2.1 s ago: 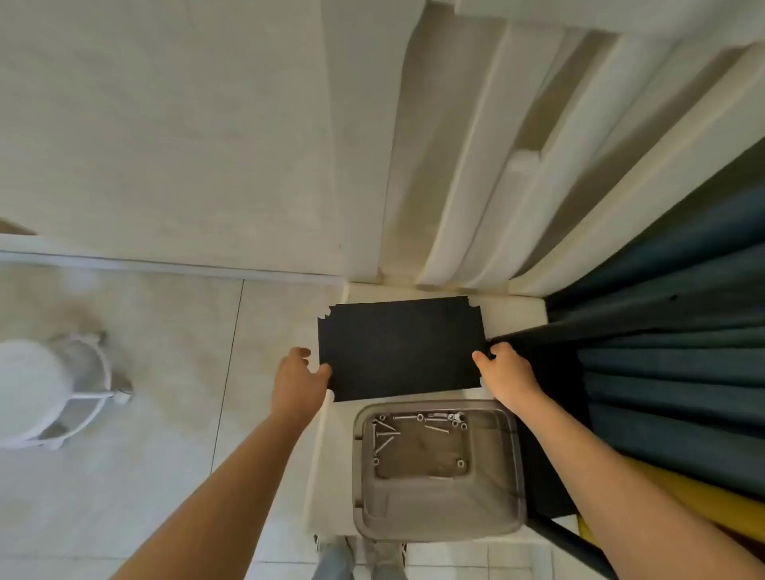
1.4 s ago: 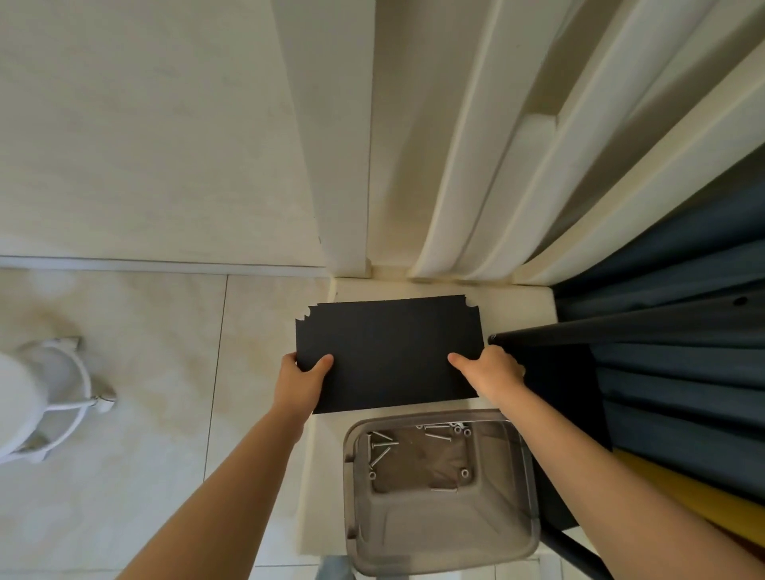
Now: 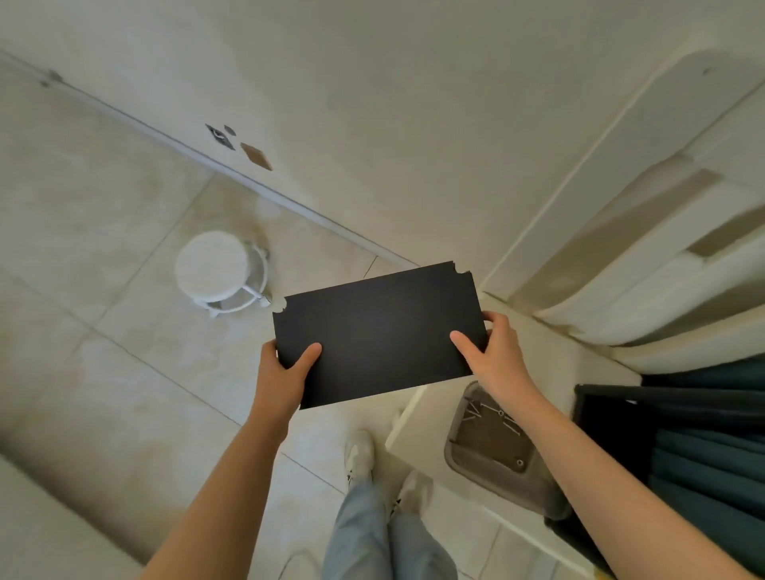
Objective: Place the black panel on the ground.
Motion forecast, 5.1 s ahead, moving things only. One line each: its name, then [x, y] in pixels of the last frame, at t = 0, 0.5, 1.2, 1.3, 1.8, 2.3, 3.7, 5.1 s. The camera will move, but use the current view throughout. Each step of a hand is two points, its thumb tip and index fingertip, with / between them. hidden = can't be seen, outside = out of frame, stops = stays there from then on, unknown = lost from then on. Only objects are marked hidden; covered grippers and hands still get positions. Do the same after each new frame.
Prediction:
stack of black notched panels: [380, 334] [150, 391] outside outside outside outside [43, 337] [38, 330]
left hand: [314, 342]/[289, 338] [61, 422]/[4, 403] outside outside outside outside [55, 350]/[61, 367] [39, 346]/[31, 353]
right hand: [453, 333]/[477, 314] [262, 363]/[295, 325] outside/[7, 245] outside outside outside [26, 310]/[25, 304] [47, 321]/[52, 310]

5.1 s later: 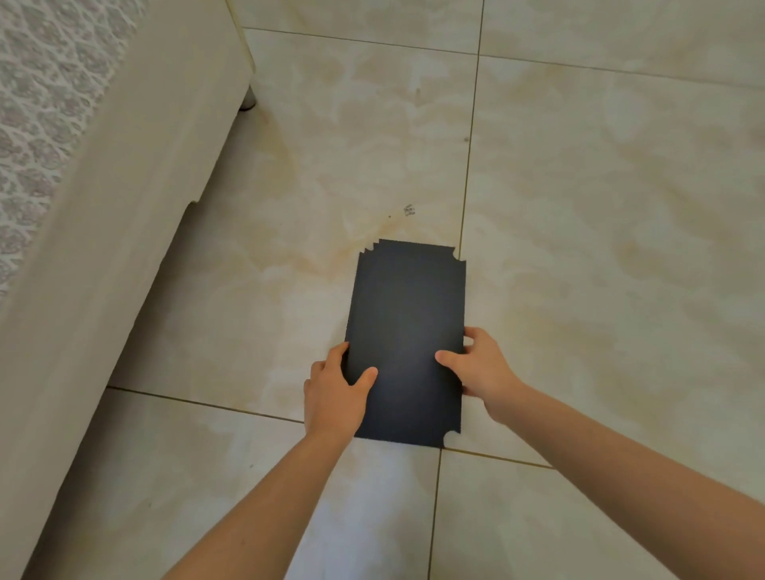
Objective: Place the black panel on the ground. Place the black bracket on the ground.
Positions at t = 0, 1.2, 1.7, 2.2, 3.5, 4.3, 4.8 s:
stack of black notched panels: [406, 341] [400, 314] stops

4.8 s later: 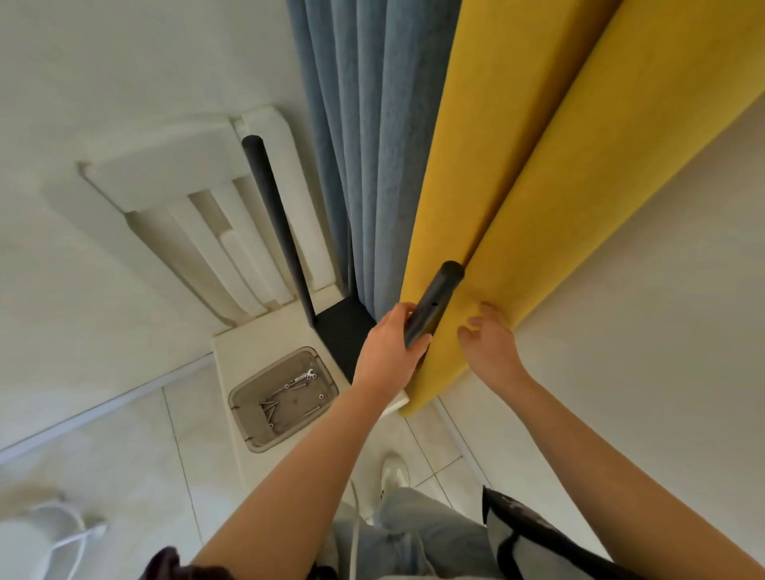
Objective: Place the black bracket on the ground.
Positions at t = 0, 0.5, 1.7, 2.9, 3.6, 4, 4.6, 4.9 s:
black four-legged bracket frame: [354, 336] [357, 344] [362, 357] [184, 486] outside outside outside outside
left hand: [429, 333]/[418, 313] [381, 345]/[375, 342] [318, 322]/[309, 306] outside unknown
right hand: [461, 328]/[478, 306] [457, 328]/[470, 315] [387, 297]/[393, 277] outside outside outside outside outside

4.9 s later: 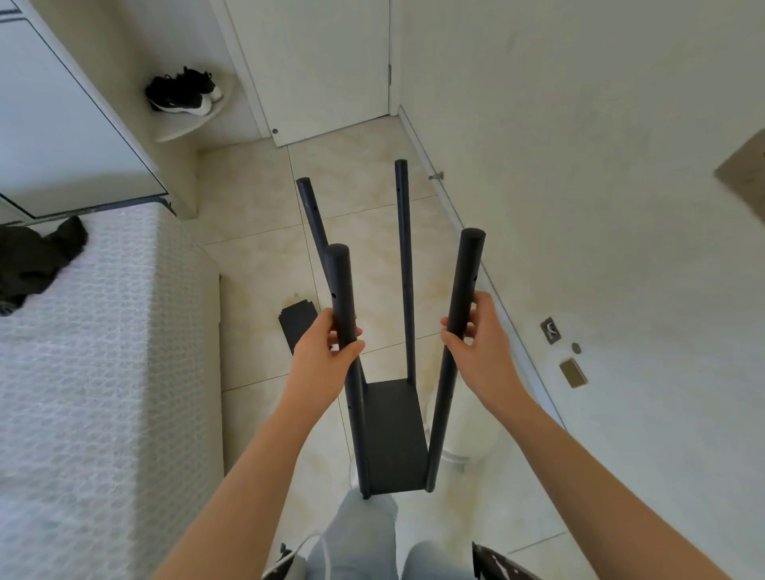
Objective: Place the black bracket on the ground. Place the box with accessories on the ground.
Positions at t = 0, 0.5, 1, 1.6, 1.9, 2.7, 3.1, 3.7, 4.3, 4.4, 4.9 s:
black four-legged bracket frame: [394, 435] [380, 369] [376, 325] [370, 312] stops
left hand: [359, 340]/[351, 320] [329, 243]/[324, 232] [330, 227]/[329, 221] [338, 251]/[340, 247] [342, 263]/[343, 258] [351, 289]/[354, 279] [347, 288]/[347, 280] [340, 271]/[343, 265] [367, 311]/[382, 299] [378, 336]/[397, 325] [434, 573]/[459, 571]
right hand: [440, 328]/[456, 296] [388, 233]/[396, 217] [383, 216]/[382, 206] [384, 245]/[382, 238] [384, 258]/[383, 252] [394, 278]/[394, 272] [388, 279]/[391, 274] [397, 267]/[399, 261] [413, 348]/[428, 339] [422, 385]/[442, 376] outside

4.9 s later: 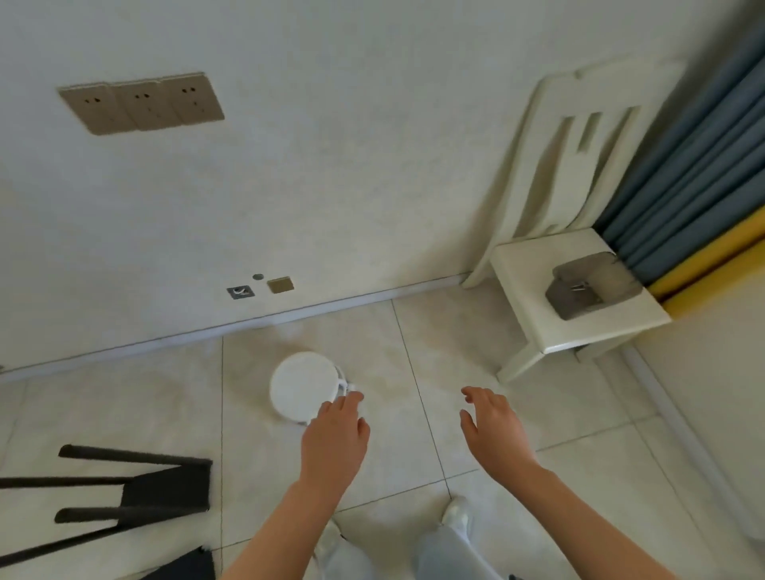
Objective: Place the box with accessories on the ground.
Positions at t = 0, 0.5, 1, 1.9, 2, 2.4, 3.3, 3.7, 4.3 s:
translucent plastic box with screws: [592, 285] [592, 285] [592, 285] [592, 285] [592, 285] [595, 287] [583, 252] [527, 281] [384, 371]
left hand: [360, 423]/[361, 402] [540, 359]/[538, 342] [592, 271]/[587, 263] [592, 276]/[576, 275] [590, 281]/[571, 280] [576, 292]/[557, 291] [558, 267]/[551, 263] [503, 310]/[494, 307] [359, 433]/[341, 439]
right hand: [466, 410]/[465, 390] [648, 371]/[644, 355] [686, 293]/[680, 285] [655, 262]/[649, 258] [648, 264]/[642, 257] [629, 270]/[625, 271] [611, 221]/[611, 217] [552, 236]/[550, 231] [399, 306]/[394, 299]

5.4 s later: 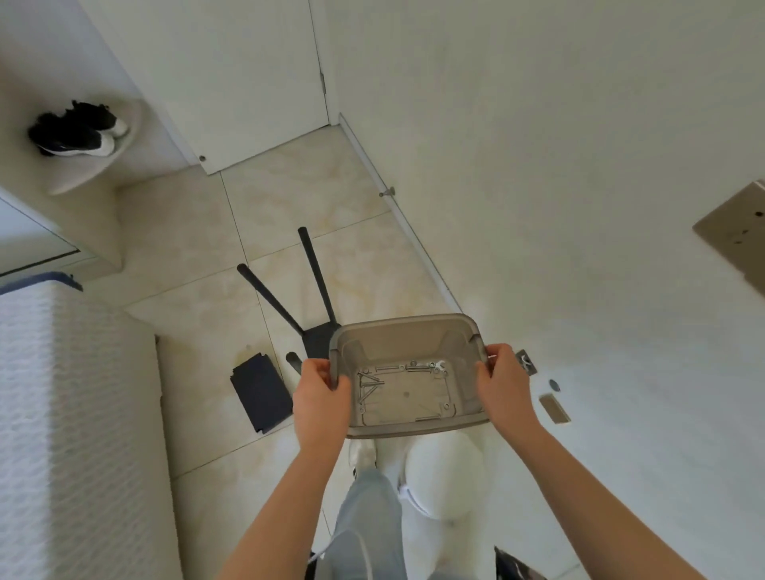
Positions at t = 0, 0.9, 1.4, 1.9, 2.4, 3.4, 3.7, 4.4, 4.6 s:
translucent plastic box with screws: [408, 377] [412, 237] [441, 254] [416, 304] [402, 322] [404, 341] stops
left hand: [341, 374]/[331, 364] [359, 241]/[350, 232] [402, 265]/[396, 261] [388, 311]/[385, 315] [384, 333]/[376, 325] [384, 349]/[384, 346] stops
right hand: [481, 361]/[483, 350] [472, 221]/[471, 216] [485, 233]/[484, 230] [445, 286]/[445, 281] [423, 302]/[420, 295] [412, 314]/[409, 308] [420, 324]/[427, 312] [420, 340]/[424, 329] [418, 337]/[422, 327]

